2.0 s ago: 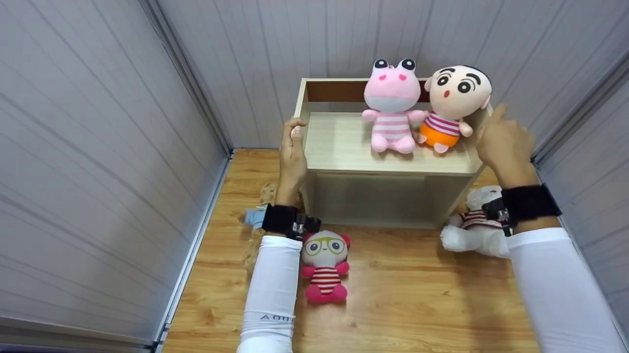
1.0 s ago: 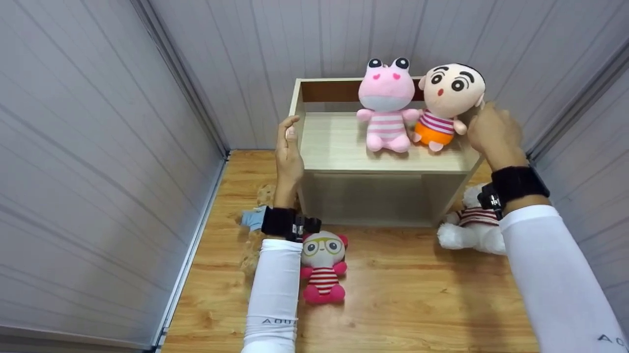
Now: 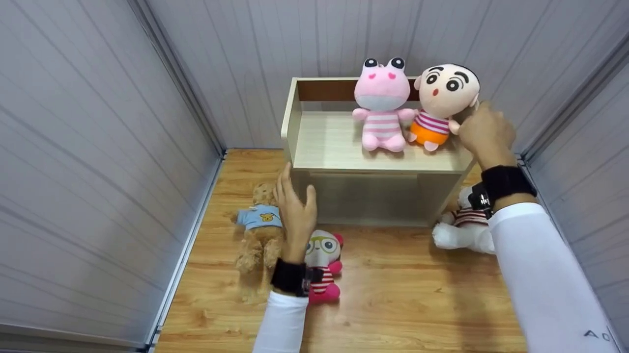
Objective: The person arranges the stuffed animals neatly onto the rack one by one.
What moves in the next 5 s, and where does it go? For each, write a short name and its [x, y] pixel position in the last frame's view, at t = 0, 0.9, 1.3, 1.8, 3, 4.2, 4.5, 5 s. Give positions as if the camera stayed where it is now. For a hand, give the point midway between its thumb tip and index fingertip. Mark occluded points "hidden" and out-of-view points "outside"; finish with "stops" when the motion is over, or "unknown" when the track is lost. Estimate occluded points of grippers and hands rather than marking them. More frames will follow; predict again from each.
pink and white panda plush with glasses: [324, 263] [324, 263] [324, 263] [324, 263] [316, 263] [318, 262] [336, 255] [350, 240]
left hand: [298, 173] [334, 237] [332, 241] [326, 238] [322, 237] [323, 236] [334, 228] [346, 213]

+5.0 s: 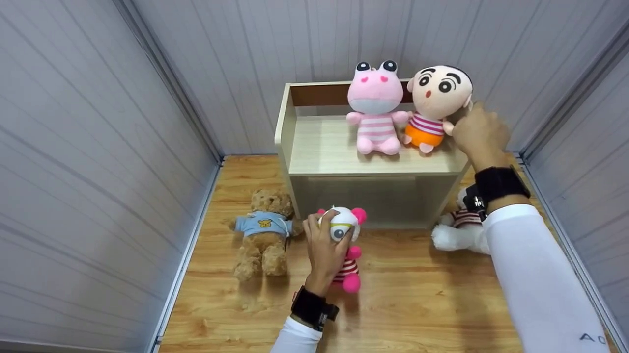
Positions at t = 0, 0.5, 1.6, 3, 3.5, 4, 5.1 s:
pink and white panda plush with glasses: [342, 246] [342, 237] [338, 206] [328, 146] [325, 135] [320, 127] [317, 108]
left hand: [342, 218] [340, 209] [332, 176] [329, 135] [330, 129] [322, 127] [328, 138]

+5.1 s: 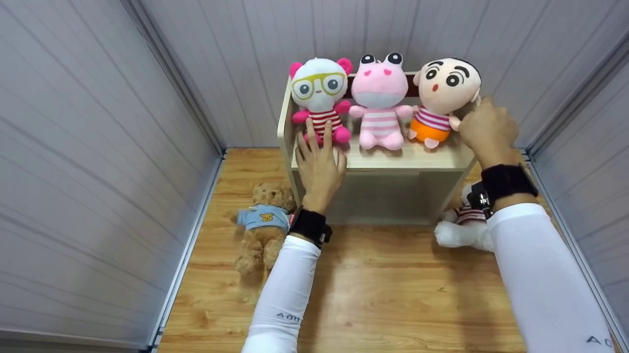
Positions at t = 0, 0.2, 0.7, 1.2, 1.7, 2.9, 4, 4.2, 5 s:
left hand: [331, 133] [331, 133] [333, 134] [330, 149] [331, 166] [315, 191] [266, 227] [266, 231] [266, 232]

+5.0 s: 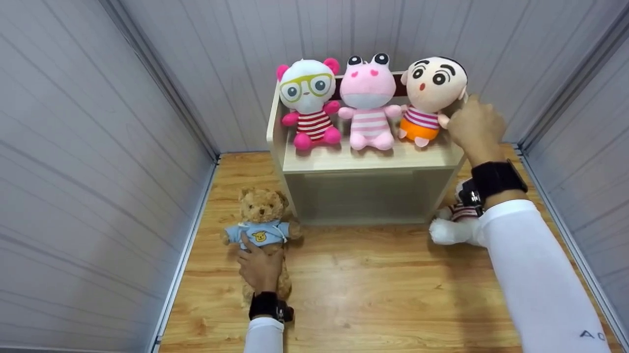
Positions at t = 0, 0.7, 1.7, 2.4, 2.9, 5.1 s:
brown teddy bear in blue shirt: [262, 239] [263, 244] [280, 257] [312, 249] [324, 229] [335, 198]
left hand: [258, 238] [258, 243] [275, 254] [309, 245] [319, 226] [321, 199]

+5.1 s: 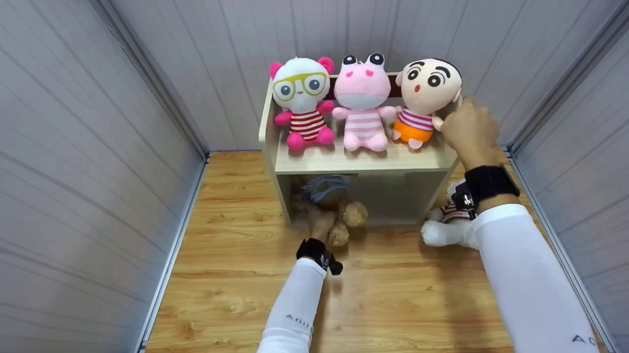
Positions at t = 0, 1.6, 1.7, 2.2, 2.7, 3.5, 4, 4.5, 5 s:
left hand: [314, 200] [303, 188] [303, 190] [309, 195] [312, 172] [268, 122] stops

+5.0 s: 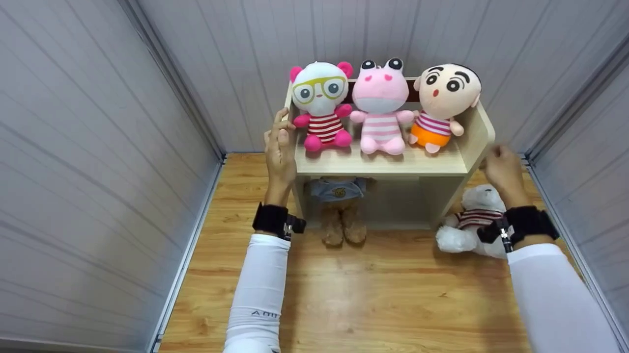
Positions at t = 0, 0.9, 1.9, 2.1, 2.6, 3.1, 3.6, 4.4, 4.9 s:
white teddy bear in striped sweater: [479, 221] [483, 226] [482, 251] [477, 255] [446, 258] [414, 242] [404, 223] [402, 210] [399, 201]

